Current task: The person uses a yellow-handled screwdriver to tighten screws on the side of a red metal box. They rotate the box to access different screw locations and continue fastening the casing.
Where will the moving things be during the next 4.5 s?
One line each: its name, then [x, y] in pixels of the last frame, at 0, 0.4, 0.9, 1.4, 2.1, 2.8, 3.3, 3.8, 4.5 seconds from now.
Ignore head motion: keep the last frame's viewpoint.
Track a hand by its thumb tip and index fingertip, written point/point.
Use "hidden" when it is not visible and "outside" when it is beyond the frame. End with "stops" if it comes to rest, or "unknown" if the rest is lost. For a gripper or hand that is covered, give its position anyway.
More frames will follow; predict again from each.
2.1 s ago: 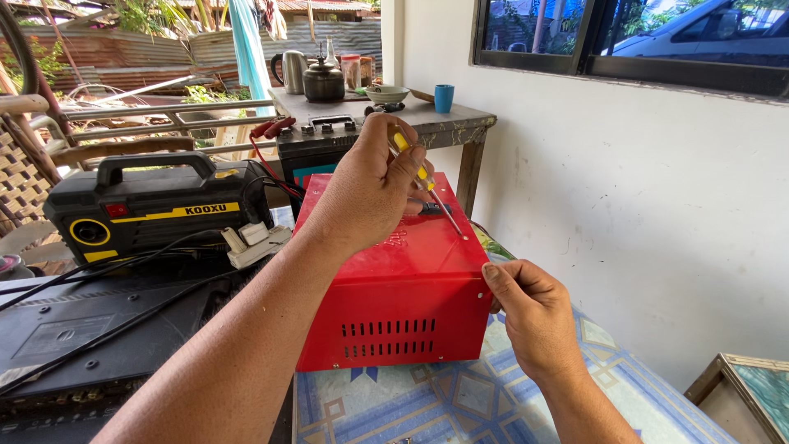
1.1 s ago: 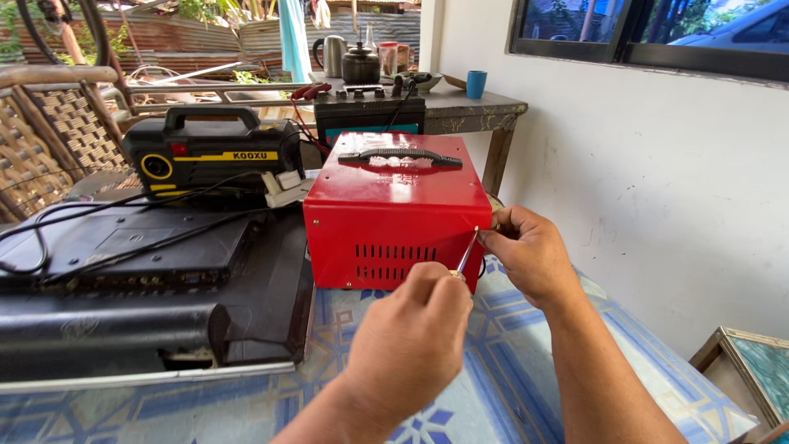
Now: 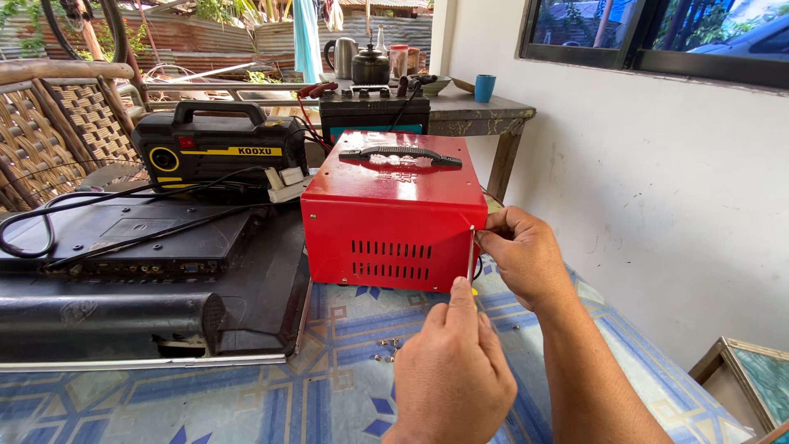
yellow-handled screwdriver: [472, 286] [469, 291] [458, 298] [457, 296] [470, 275] [465, 290] [469, 291] [453, 291] [466, 292]
left hand: [483, 317]/[459, 280] [472, 320]/[457, 282] [460, 316]/[448, 282] [462, 319]/[448, 281] [487, 334]/[459, 285] [469, 313]/[452, 280] [475, 321]/[455, 287] [451, 302]/[446, 274] [471, 309]/[453, 277]
right hand: [478, 231]/[478, 230] [501, 294]/[507, 286] [502, 315]/[506, 312] [495, 223]/[484, 224] [488, 232]/[482, 227] stops

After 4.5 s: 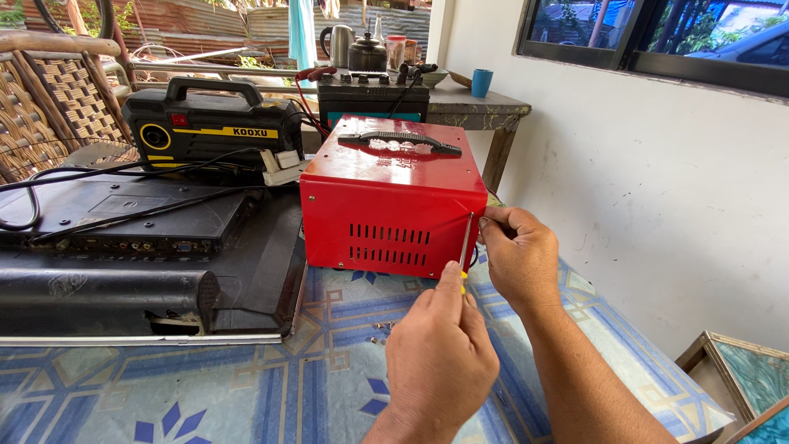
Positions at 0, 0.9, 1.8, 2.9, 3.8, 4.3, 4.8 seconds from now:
yellow-handled screwdriver: [464, 276] [423, 251] [423, 251] [426, 255] [437, 263] [456, 301] [467, 305]
small silver screw: hidden hidden hidden [491, 214] [498, 217] [481, 217] [473, 218]
left hand: [468, 293]/[451, 262] [414, 256]/[425, 246] [414, 257]/[420, 244] [416, 258]/[425, 246] [434, 271]/[446, 260] [466, 311]/[463, 308] [481, 315]/[480, 323]
right hand: [485, 220]/[482, 214] [491, 216]/[487, 211] [498, 211]/[498, 207] [501, 210]/[486, 209] [507, 207]/[497, 211] [492, 211]/[479, 215] [486, 218]/[472, 225]

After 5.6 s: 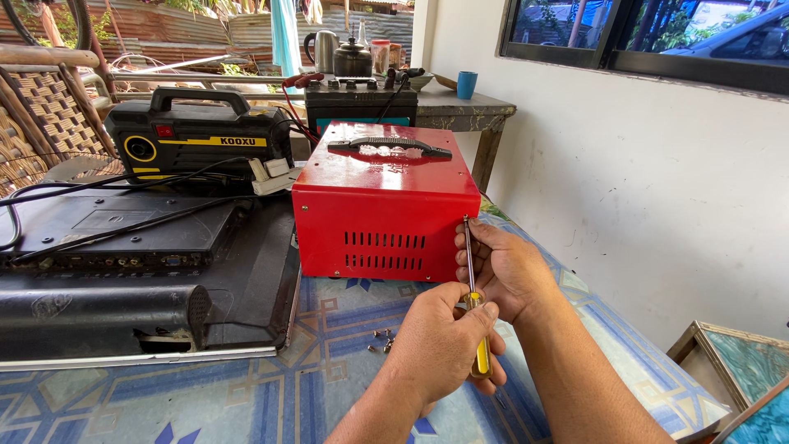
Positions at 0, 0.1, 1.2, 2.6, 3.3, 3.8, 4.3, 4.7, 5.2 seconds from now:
left hand: [490, 303]/[495, 312] [492, 302]/[495, 311] [497, 297]/[487, 291] [491, 297]/[486, 299] [476, 297]/[492, 323] [492, 301]/[492, 336] [493, 302]/[487, 333] [491, 305]/[484, 336] [482, 302]/[493, 333]
right hand: [474, 220]/[462, 228] [474, 220]/[462, 227] [465, 218]/[461, 240] [458, 221]/[463, 248] [464, 219]/[460, 243] [460, 220]/[457, 245] [463, 220]/[461, 246] [459, 225]/[462, 259] [464, 227]/[462, 259]

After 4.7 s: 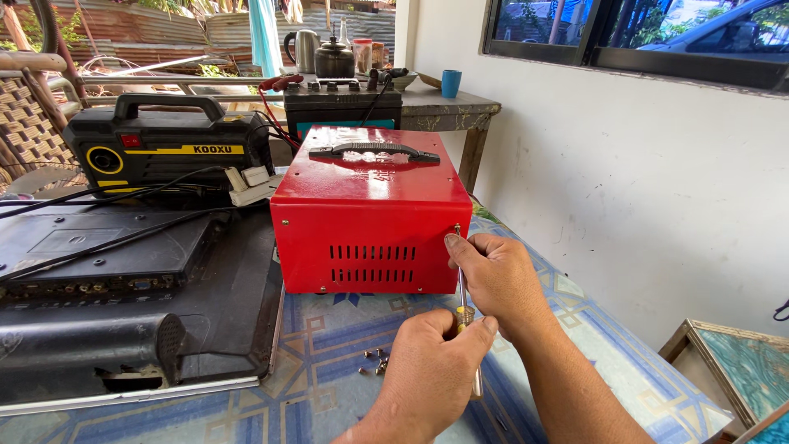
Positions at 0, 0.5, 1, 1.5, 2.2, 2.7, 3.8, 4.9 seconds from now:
left hand: [487, 323]/[481, 356] [478, 320]/[491, 352] [478, 318]/[485, 347] [480, 315]/[479, 344] [480, 313]/[465, 337] [463, 314]/[485, 335] [483, 312]/[491, 333] [472, 310]/[472, 333]

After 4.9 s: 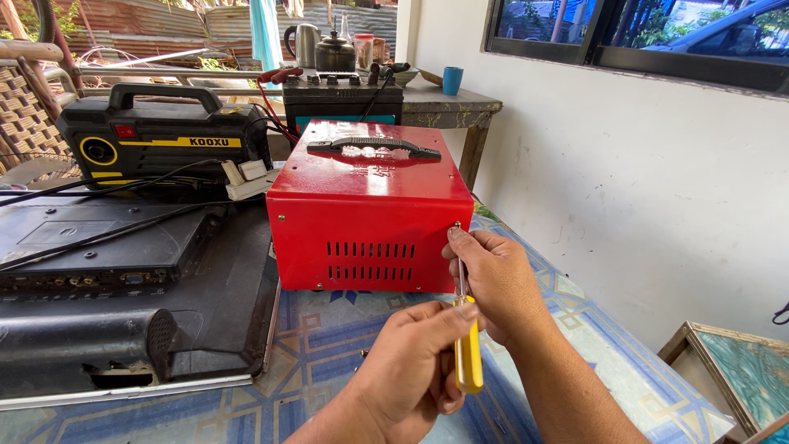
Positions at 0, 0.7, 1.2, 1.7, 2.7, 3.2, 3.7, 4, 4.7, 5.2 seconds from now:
left hand: [472, 309]/[471, 332] [479, 311]/[486, 332] [466, 311]/[476, 324] [444, 281]/[470, 306] [475, 301]/[473, 336] [469, 302]/[474, 329] [472, 304]/[470, 324] [459, 308]/[474, 324] [469, 309]/[471, 327] [454, 297]/[472, 332]
right hand: [455, 230]/[448, 258] [458, 226]/[445, 257] [464, 226]/[453, 252] [456, 230]/[450, 259] [461, 230]/[450, 258] [461, 230]/[447, 255] [462, 226]/[447, 249] [462, 227]/[448, 248] [461, 225]/[447, 248] [451, 228]/[457, 273]

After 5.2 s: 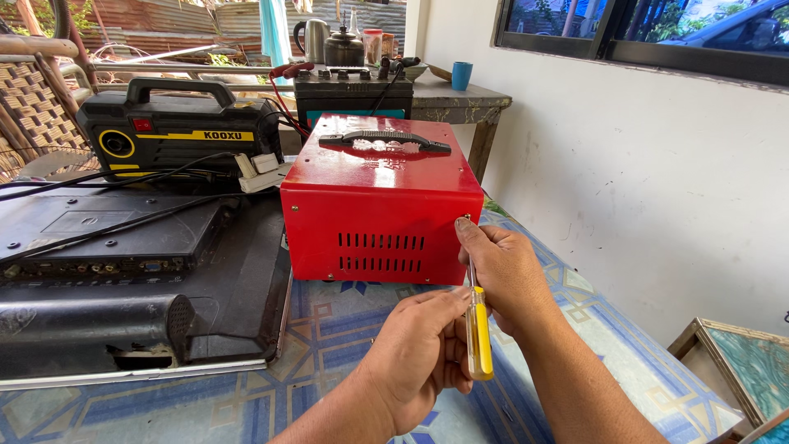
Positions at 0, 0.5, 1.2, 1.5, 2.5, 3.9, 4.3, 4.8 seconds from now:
left hand: [465, 286]/[482, 320] [484, 289]/[485, 325] [473, 296]/[489, 320] [471, 285]/[480, 313] [484, 301]/[481, 329] [477, 297]/[489, 317] [462, 300]/[484, 315] [480, 301]/[486, 320]

